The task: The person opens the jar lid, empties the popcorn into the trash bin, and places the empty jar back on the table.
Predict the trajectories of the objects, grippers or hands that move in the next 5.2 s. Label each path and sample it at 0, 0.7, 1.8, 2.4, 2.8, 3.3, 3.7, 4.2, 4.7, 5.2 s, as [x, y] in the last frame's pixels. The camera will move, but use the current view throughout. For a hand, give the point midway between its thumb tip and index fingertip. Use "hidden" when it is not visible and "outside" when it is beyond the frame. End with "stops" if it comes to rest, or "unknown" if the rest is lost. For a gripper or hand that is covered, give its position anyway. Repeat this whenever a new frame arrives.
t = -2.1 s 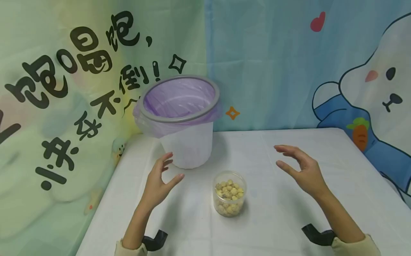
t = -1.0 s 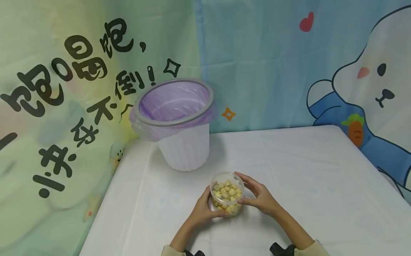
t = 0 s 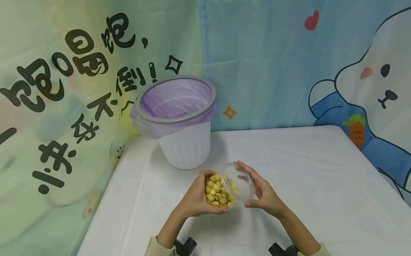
clear plastic jar: [225, 188] [225, 193] [230, 199] [224, 186] [226, 190] [226, 189] [225, 188] [229, 196] [227, 188] [229, 195]
clear round jar lid: [238, 181] [238, 186] [243, 189] [237, 178] [240, 180] [241, 180] [240, 180] [244, 187] [242, 180] [243, 185]
yellow popcorn: [220, 191] [220, 196] [226, 203] [219, 189] [220, 193] [220, 192] [220, 191] [223, 200] [222, 191] [222, 199]
left hand: [233, 186] [236, 191] [241, 194] [234, 182] [236, 185] [236, 184] [235, 183] [239, 189] [237, 184] [238, 188]

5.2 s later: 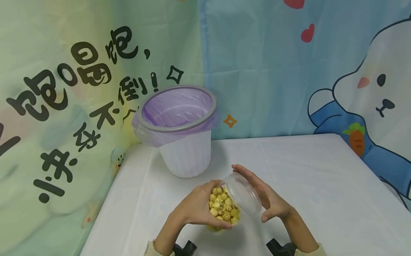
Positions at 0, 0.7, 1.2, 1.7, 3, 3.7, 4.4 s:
clear plastic jar: [229, 203] [227, 198] [228, 204] [227, 202] [222, 203] [222, 205] [221, 207]
clear round jar lid: [244, 193] [242, 189] [245, 195] [261, 180] [288, 185] [288, 185] hidden
yellow popcorn: [223, 207] [221, 201] [221, 207] [219, 206] [214, 206] [214, 209] [212, 210]
left hand: [239, 196] [236, 193] [237, 197] [235, 196] [230, 197] [229, 199] [229, 200]
right hand: [258, 185] [249, 183] [254, 188] [267, 175] [296, 177] [297, 179] [262, 106]

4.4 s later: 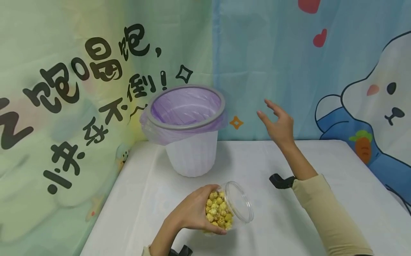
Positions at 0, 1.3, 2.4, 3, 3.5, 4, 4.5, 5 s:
clear plastic jar: [227, 208] [227, 209] [193, 91] [174, 85] [177, 99] [175, 102] [172, 99] [173, 97]
yellow popcorn: [218, 210] [219, 212] [185, 95] [169, 86] [177, 103] [175, 106] [172, 101] [177, 104]
left hand: [235, 201] [235, 203] [203, 96] [187, 89] [190, 102] [187, 103] [186, 100] [186, 97]
right hand: [271, 108] [233, 107] stops

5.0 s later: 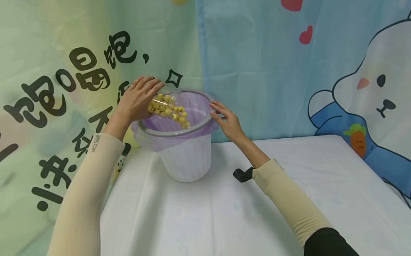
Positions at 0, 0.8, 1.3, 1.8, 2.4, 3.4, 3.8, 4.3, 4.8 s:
clear plastic jar: [162, 102] [160, 96] [161, 94] [162, 93] [163, 96] [173, 99] [189, 151] [212, 207] [219, 209]
yellow popcorn: [166, 109] [159, 98] [159, 96] hidden hidden hidden hidden hidden hidden
left hand: [176, 101] [173, 93] [173, 89] [173, 89] [176, 95] [190, 103] [206, 152] [226, 203] [232, 206]

